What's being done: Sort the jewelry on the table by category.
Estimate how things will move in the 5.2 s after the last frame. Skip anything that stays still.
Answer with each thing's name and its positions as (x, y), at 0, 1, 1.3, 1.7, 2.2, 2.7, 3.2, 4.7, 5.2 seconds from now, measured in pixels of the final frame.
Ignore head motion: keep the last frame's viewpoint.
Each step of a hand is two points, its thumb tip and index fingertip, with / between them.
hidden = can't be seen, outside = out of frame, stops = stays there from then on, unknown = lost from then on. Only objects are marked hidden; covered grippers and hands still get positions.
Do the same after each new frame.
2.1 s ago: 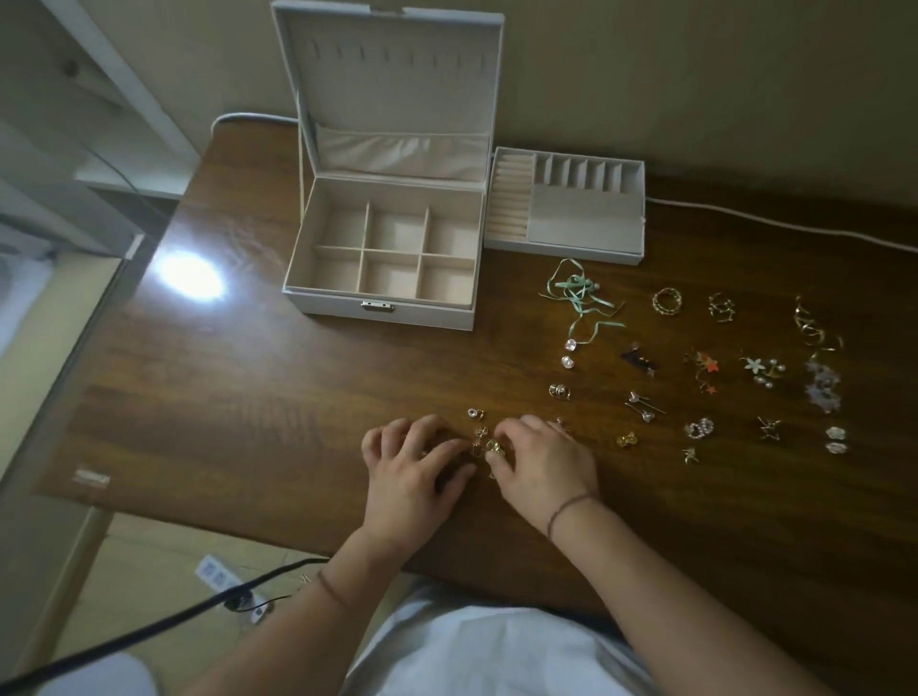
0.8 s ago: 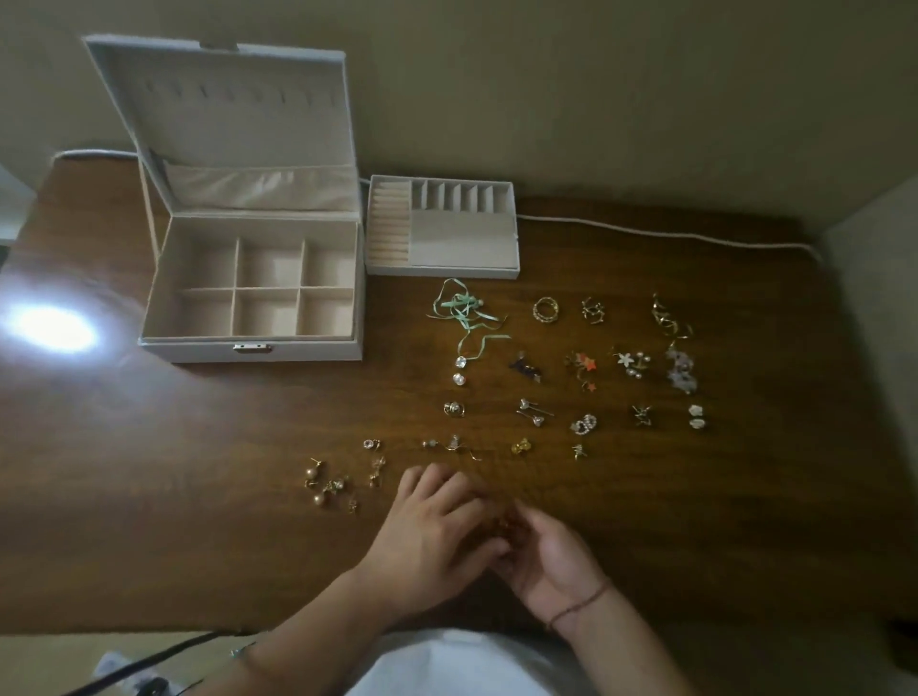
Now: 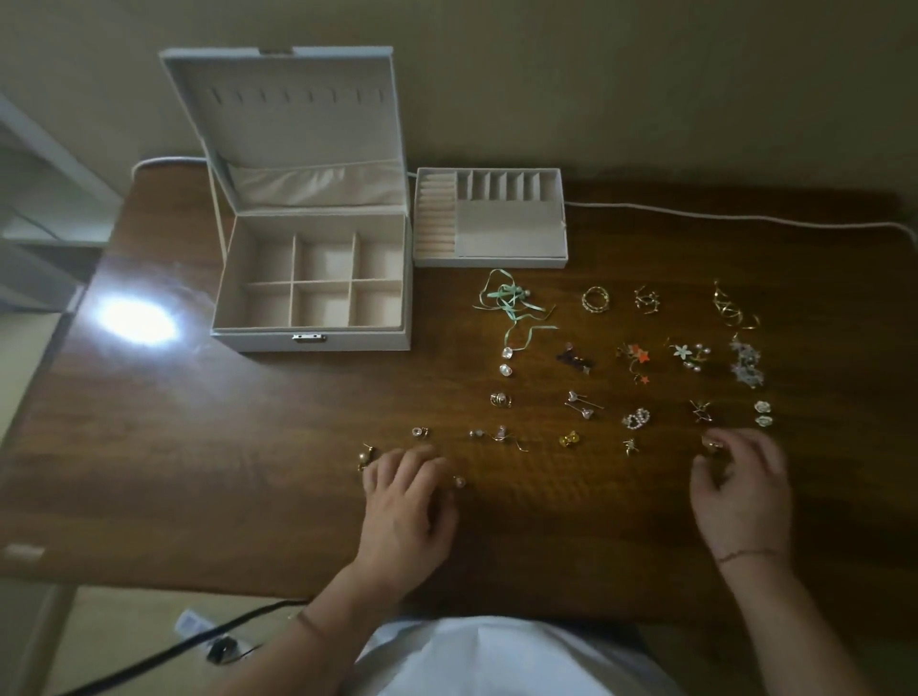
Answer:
small silver crystal earrings: (420, 432) (420, 432) (422, 432) (519, 439) (645, 448) (776, 458) (762, 454) stops
left hand: (447, 494)/(452, 465) (409, 441)/(405, 422) (412, 435)/(411, 428) (491, 456)/(491, 455) (632, 519)/(638, 506) (614, 499)/(617, 491) (412, 474)/(418, 453) (360, 499)/(364, 432) (358, 504)/(357, 448)
right hand: (693, 461)/(703, 435) (473, 509)/(471, 504) (506, 536)/(481, 508) (536, 486)/(530, 483) (623, 494)/(610, 485) (767, 463)/(761, 448) (653, 443)/(646, 428) (454, 475)/(438, 465) (412, 484)/(422, 461)

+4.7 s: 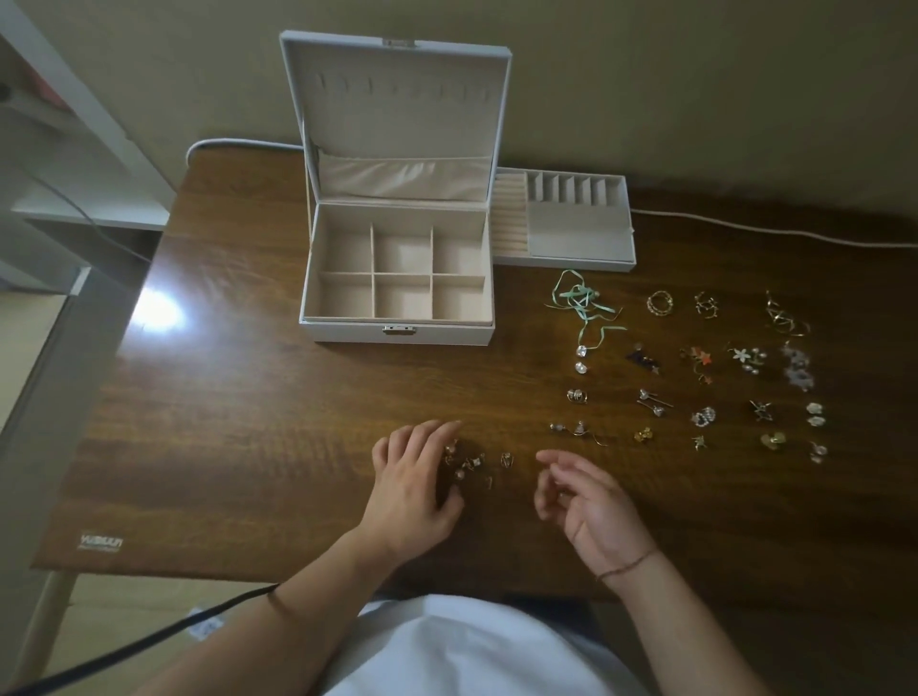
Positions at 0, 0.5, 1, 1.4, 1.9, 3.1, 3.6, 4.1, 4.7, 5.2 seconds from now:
small gold drop earrings: (506, 459) (506, 459) (546, 462) (578, 465) (589, 463) stops
small dark metal stud earrings: (476, 462) (476, 462) (476, 462) (476, 462) (476, 462) (476, 462) (492, 466) (661, 467) (644, 471) (648, 467)
left hand: (457, 489)/(456, 424) (454, 495)/(446, 440) (460, 492)/(450, 440) (460, 488)/(449, 439) (459, 487)/(460, 456) (441, 479)/(440, 446) (443, 479)/(442, 448) (444, 479)/(441, 447) (413, 468)/(411, 433) (449, 451)/(440, 454)
right hand: (550, 467)/(534, 458) (502, 476)/(507, 454) (559, 474)/(560, 489) (578, 468)/(573, 454) (476, 490)/(482, 465) (499, 449)/(497, 443) (499, 457)/(496, 465) (679, 464)/(677, 471) (652, 480)/(632, 466) (497, 474)/(482, 443)

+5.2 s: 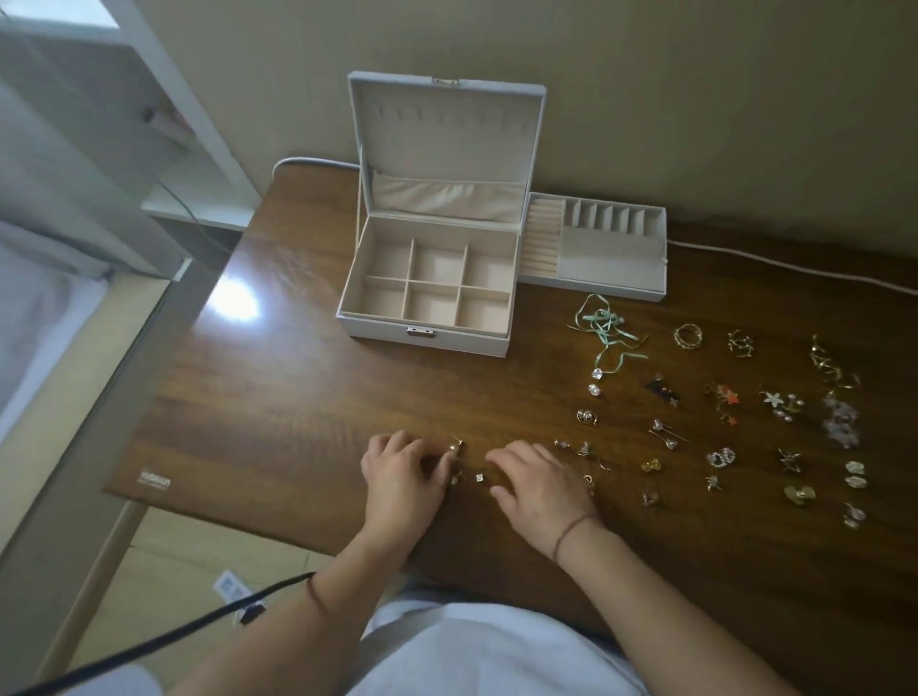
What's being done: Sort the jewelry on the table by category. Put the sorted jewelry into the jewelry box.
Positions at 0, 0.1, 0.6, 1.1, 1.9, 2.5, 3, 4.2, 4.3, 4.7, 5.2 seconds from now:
square crystal stud earrings: (479, 478) (479, 478) (502, 461) (643, 539) (717, 512) stops
gold ball earrings: (455, 461) (455, 461) (455, 461) (455, 461) (455, 461) (459, 442) (548, 452) (817, 538) (820, 530) hidden hidden
left hand: (450, 450)/(443, 451) (455, 449)/(450, 445) (499, 447)/(495, 444) (555, 471)/(556, 463) (563, 506)/(573, 479) (465, 450)/(460, 425) (554, 462)/(556, 448) (727, 553)/(736, 534) (733, 542)/(748, 517) (582, 374)/(581, 359) (407, 291)/(409, 273)
right hand: (490, 477)/(481, 446) (472, 471)/(468, 446) (509, 465)/(494, 455) (623, 538)/(613, 529) (713, 521)/(703, 500) (657, 502)/(650, 490) (659, 510)/(642, 514) (795, 530)/(789, 499) (794, 524)/(789, 494) (666, 393)/(656, 352) (614, 338)/(586, 317)

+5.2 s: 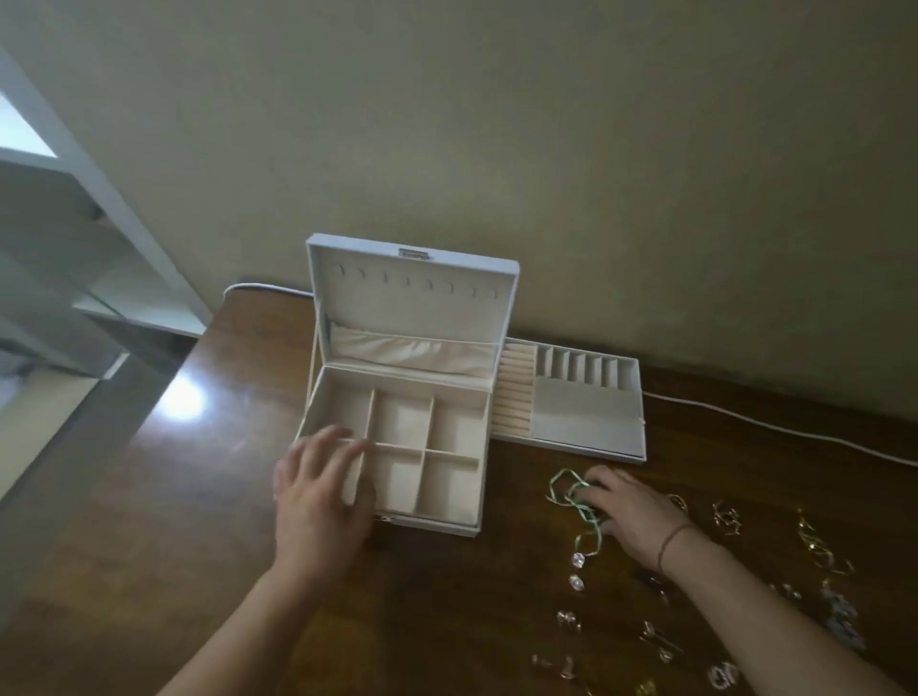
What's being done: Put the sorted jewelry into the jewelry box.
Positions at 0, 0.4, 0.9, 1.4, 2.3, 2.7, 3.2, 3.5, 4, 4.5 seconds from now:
white jewelry box: (404, 397) (409, 397) (407, 425) (407, 427) (394, 428) stops
mint green ribbon earrings: (578, 501) (582, 479) (355, 458) (345, 470) stops
round gold hoop earrings: (677, 504) (677, 504) (677, 504) (677, 504) (666, 509) (478, 469) (401, 451) stops
left hand: (362, 476)/(366, 449) (289, 485)/(300, 438) (315, 565)/(311, 510) (318, 564)/(310, 514) (317, 557)/(320, 514) (318, 570)/(311, 532) (319, 571)/(315, 531) (313, 569)/(310, 534) (324, 577)/(307, 540) (361, 625)/(313, 589)
right hand: (596, 516)/(564, 486) (592, 492)/(585, 486) (370, 463)/(361, 458) (362, 482)/(352, 451) (677, 499)/(670, 499) (483, 457)/(472, 456) (398, 432)/(400, 425) (489, 463)/(490, 450) (712, 523)/(725, 495) (712, 526)/(718, 515)

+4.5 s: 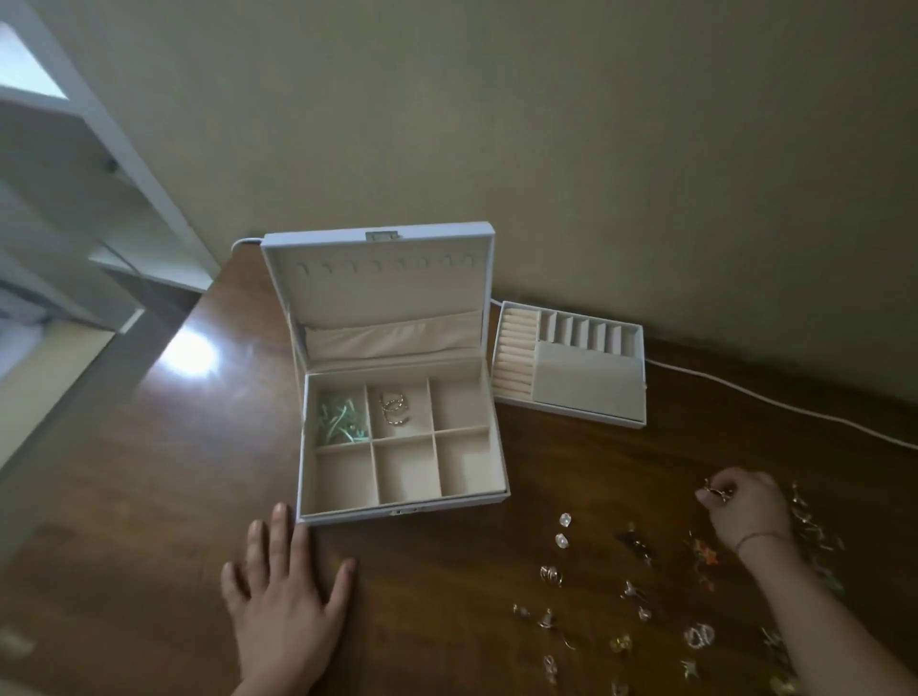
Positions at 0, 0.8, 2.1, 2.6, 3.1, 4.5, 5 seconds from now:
gold beaded small hoop earrings: (716, 489) (401, 393) (402, 414) (390, 425) (399, 418) (417, 423) (417, 423)
gold wavy dangle earrings: (809, 518) hidden hidden hidden hidden (796, 509) (654, 437)
right hand: (702, 495)/(709, 486) (396, 404)/(400, 404) (389, 410)/(399, 395) (408, 414)/(389, 400) (395, 413)/(389, 395) (793, 516)/(799, 485) (632, 441)/(631, 417)

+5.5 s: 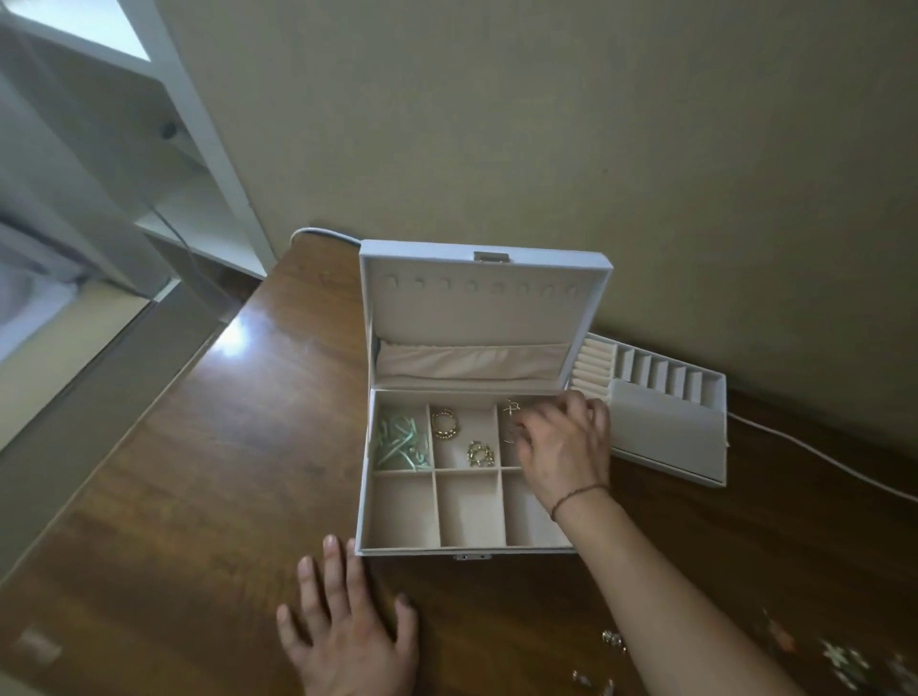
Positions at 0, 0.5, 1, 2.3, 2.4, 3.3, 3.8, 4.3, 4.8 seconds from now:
gold wavy dangle earrings: (512, 419) (524, 445) (520, 438) (528, 439) stops
orange flower earrings: (779, 633) (779, 633) (779, 633) (779, 633) (781, 639) (781, 653) (701, 561) (400, 524) (396, 515)
right hand: (521, 435)/(519, 437) (528, 446)/(531, 427) (530, 419)/(529, 419) (768, 666)/(786, 644) (782, 656)/(800, 631) (792, 653)/(799, 662) (708, 579)/(717, 581) (398, 513)/(406, 514) (383, 480)/(383, 471)

